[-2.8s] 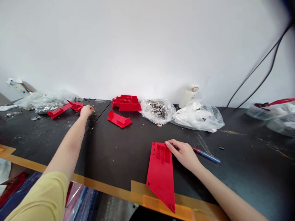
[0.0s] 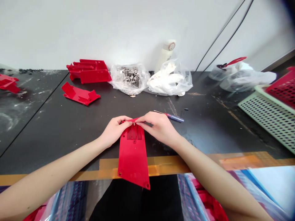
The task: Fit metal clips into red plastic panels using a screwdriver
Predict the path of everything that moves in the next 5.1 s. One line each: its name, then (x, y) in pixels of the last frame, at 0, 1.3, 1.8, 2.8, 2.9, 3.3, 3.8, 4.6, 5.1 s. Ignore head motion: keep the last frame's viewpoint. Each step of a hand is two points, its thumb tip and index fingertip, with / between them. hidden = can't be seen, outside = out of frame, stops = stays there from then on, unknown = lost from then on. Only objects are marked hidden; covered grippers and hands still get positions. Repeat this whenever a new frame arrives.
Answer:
right hand: (139, 123)/(135, 123) (138, 122)/(137, 124) (139, 123)/(135, 123) (139, 123)/(138, 124) (138, 124)/(138, 124) (137, 125)/(138, 124) (135, 125)/(137, 124) (168, 82)/(170, 81) (164, 80)/(166, 78)

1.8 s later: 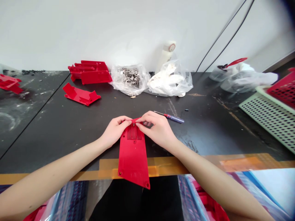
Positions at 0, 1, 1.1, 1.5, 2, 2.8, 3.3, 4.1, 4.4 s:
right hand: (139, 124)/(135, 124) (139, 123)/(138, 125) (137, 125)/(138, 125) (137, 125)/(137, 125) (135, 126)/(137, 125) (168, 83)/(171, 82) (164, 81)/(166, 79) (130, 114)/(129, 112) (130, 119)/(128, 116)

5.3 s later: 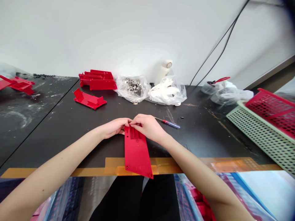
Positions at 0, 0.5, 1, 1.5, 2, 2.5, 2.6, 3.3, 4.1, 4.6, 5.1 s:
red plastic panel with battery compartment: (137, 150) (137, 150) (138, 150) (140, 147) (143, 151) (141, 155) (141, 155) (141, 161) (141, 167) stops
purple-handled screwdriver: (168, 123) (168, 123) (168, 123) (171, 120) (167, 102) (132, 116) (131, 117) (132, 121) (130, 121) (130, 122) (128, 124)
left hand: (130, 126)/(137, 125) (130, 127)/(137, 124) (135, 127)/(137, 125) (136, 124)/(135, 127) (130, 130)/(126, 137) (130, 138)/(124, 144) (130, 139)/(124, 144) (133, 139)/(125, 146) stops
right hand: (133, 125)/(128, 127) (133, 125)/(130, 127) (155, 109)/(153, 107) (175, 122)/(177, 121) (176, 72)/(177, 90) (143, 89)/(154, 111) (140, 91)/(153, 114) (131, 91)/(157, 116) (132, 100)/(151, 118) (131, 103)/(150, 120) (129, 115)/(145, 129)

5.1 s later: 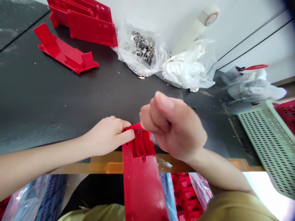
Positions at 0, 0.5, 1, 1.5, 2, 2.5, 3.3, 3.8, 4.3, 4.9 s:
red plastic panel with battery compartment: (142, 172) (143, 173) (143, 173) (143, 173) (142, 169) (142, 173) (143, 162) (145, 160) stops
purple-handled screwdriver: (146, 127) (142, 130) (156, 125) (170, 119) (187, 112) (183, 119) (189, 142) (186, 143) (184, 145) (186, 134)
left hand: (131, 131)/(119, 139) (130, 132)/(119, 137) (131, 132)/(119, 137) (131, 132)/(119, 137) (132, 131)/(121, 141) (131, 133)/(121, 142) (132, 136)/(120, 144) (133, 136)/(120, 145) (133, 135)/(122, 144) (133, 133)/(123, 142)
right hand: (145, 98)/(172, 133) (161, 82)/(177, 128) (153, 86)/(169, 128) (155, 84)/(173, 127) (155, 96)/(168, 127) (243, 49)/(228, 115) (217, 118)/(199, 151) unknown

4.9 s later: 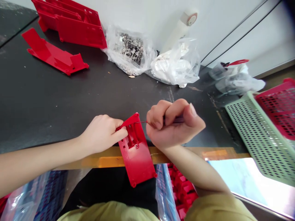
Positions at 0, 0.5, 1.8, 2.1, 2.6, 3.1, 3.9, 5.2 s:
red plastic panel with battery compartment: (136, 151) (136, 151) (138, 157) (140, 147) (142, 136) stops
purple-handled screwdriver: (163, 122) (152, 125) (177, 109) (174, 103) (162, 90) (139, 94) (135, 98) hidden
left hand: (124, 129)/(114, 137) (124, 128)/(114, 136) (124, 124)/(116, 134) (121, 116)/(114, 127) (117, 116)/(113, 132) (118, 118)/(109, 133) (118, 120)/(107, 132) (116, 120)/(107, 130)
right hand: (181, 106)/(172, 129) (167, 115)/(161, 136) (192, 79)/(173, 111) (204, 73)/(179, 102) (166, 48)/(157, 94) (135, 66)/(146, 96) (136, 69)/(145, 101) unknown

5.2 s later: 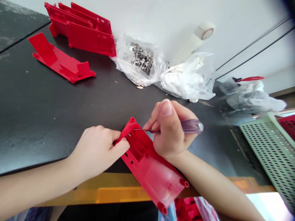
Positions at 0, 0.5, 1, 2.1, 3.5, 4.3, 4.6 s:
purple-handled screwdriver: hidden hidden (158, 131) (157, 126) (157, 126) (168, 138) (172, 128)

